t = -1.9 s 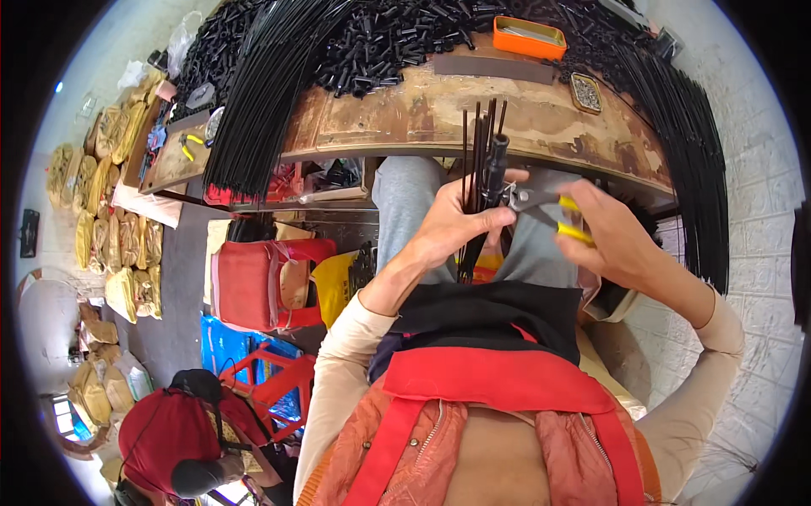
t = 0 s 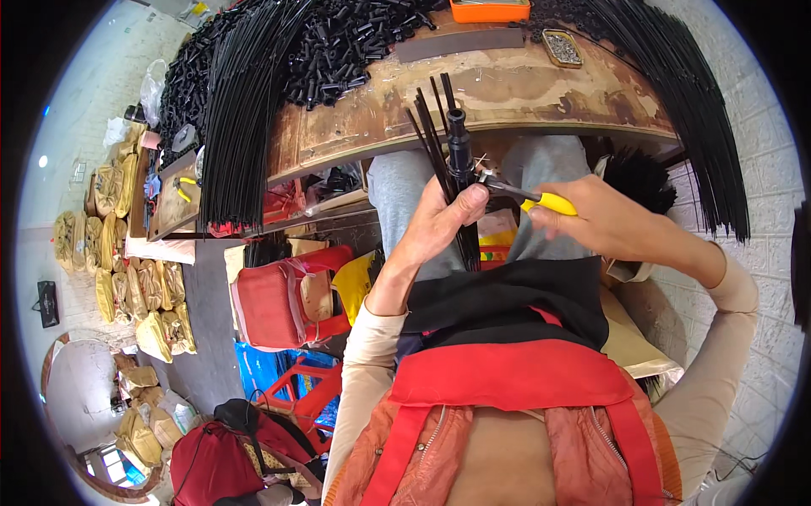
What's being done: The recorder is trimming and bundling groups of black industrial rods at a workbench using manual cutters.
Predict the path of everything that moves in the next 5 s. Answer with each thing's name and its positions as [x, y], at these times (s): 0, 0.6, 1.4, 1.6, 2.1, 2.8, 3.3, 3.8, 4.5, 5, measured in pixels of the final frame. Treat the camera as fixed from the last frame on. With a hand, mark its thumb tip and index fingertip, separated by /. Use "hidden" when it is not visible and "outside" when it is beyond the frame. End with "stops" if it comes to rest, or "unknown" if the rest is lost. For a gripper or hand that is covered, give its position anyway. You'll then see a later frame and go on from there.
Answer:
yellow-handled end cutters: [532, 199] [530, 209] [522, 175] [518, 175] [526, 178] [532, 183] [557, 175] [529, 203] [517, 211] [531, 222]
bundle of black umbrella ribs: [456, 177] [454, 178] [443, 184] [444, 186] [446, 184] [450, 177] [473, 172] [452, 193] [446, 185] [456, 188]
left hand: [477, 189]/[486, 184] [478, 190]/[472, 203] [471, 197]/[462, 198] [473, 201]/[465, 197] [477, 198]/[468, 195] [486, 194]/[478, 171] [507, 178]/[505, 153] [474, 205]/[486, 172] [472, 200]/[477, 190] [478, 213]/[481, 200]
right hand: [535, 214]/[548, 222] [524, 218]/[544, 237] [555, 181]/[510, 145] [553, 180]/[507, 144] [551, 179]/[519, 147] [556, 215]/[536, 164] [580, 184]/[557, 152] [549, 230]/[537, 208] [520, 227]/[520, 235] [527, 227]/[545, 267]

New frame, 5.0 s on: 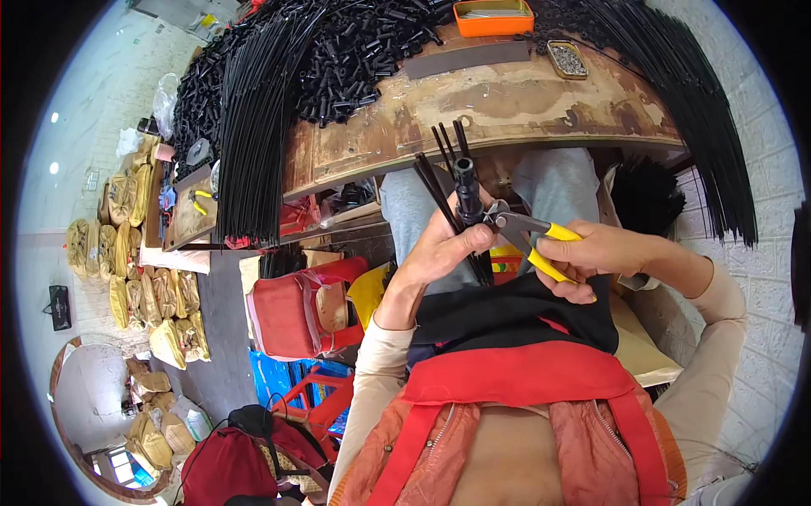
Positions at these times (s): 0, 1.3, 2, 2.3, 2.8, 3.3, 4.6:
yellow-handled end cutters: [539, 240] [582, 47] [551, 145] [551, 184] [552, 184] [549, 186] [560, 232]
bundle of black umbrella ribs: [465, 209] [443, 182] [462, 191] [471, 196] [471, 195] [471, 192] [483, 198]
left hand: [486, 234]/[490, 219] [417, 170]/[473, 162] [445, 178]/[489, 171] [451, 189]/[502, 177] [458, 192]/[497, 173] [459, 189]/[503, 172] [469, 194]/[516, 199]
right hand: [534, 245]/[552, 284] [560, 60]/[560, 71] [510, 184]/[504, 175] [511, 196]/[508, 188] [506, 197]/[509, 184] [506, 200]/[511, 185] [559, 246]/[547, 234]

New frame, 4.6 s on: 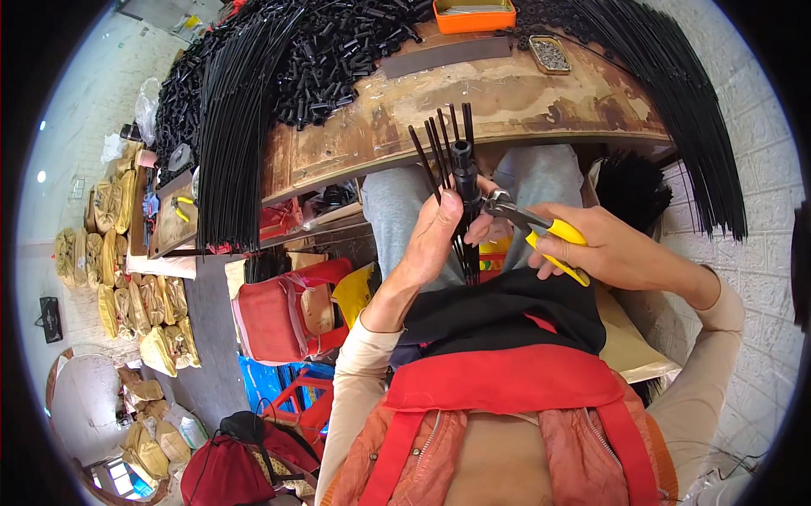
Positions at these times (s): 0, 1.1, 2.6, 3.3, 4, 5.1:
yellow-handled end cutters: [541, 231] [535, 235] [567, 89] stops
bundle of black umbrella ribs: [463, 196] [457, 204] [576, 179] [484, 218] [483, 229] [475, 191]
left hand: [447, 193]/[497, 197] [446, 204]/[504, 208] [403, 188]/[445, 169] [480, 211]/[475, 185] [484, 217]/[486, 206] [473, 179]/[463, 171]
right hand: [541, 244]/[530, 232] [537, 266]/[538, 286] [692, 183]/[695, 160] [490, 222]/[484, 191] [491, 223]/[511, 204] [532, 59]/[531, 51]

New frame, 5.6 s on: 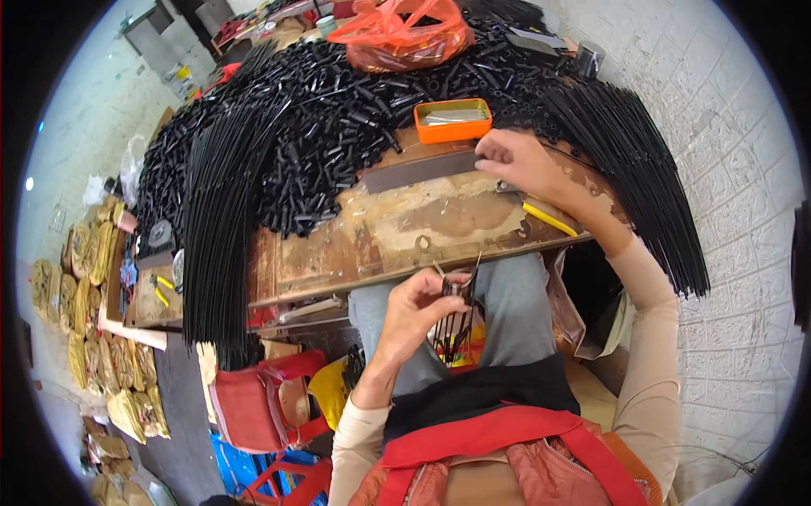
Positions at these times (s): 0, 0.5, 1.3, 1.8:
bundle of black umbrella ribs: [454, 321] [474, 341] [473, 369] [495, 363]
small black plastic cap: hidden [495, 279] [508, 308] [528, 316]
left hand: [457, 302]/[439, 302] [487, 321]/[493, 277] [496, 332]/[497, 306] [505, 331]/[515, 317]
right hand: [485, 170]/[484, 161] [511, 282]/[500, 269] [512, 322]/[513, 310] [535, 329]/[541, 313]

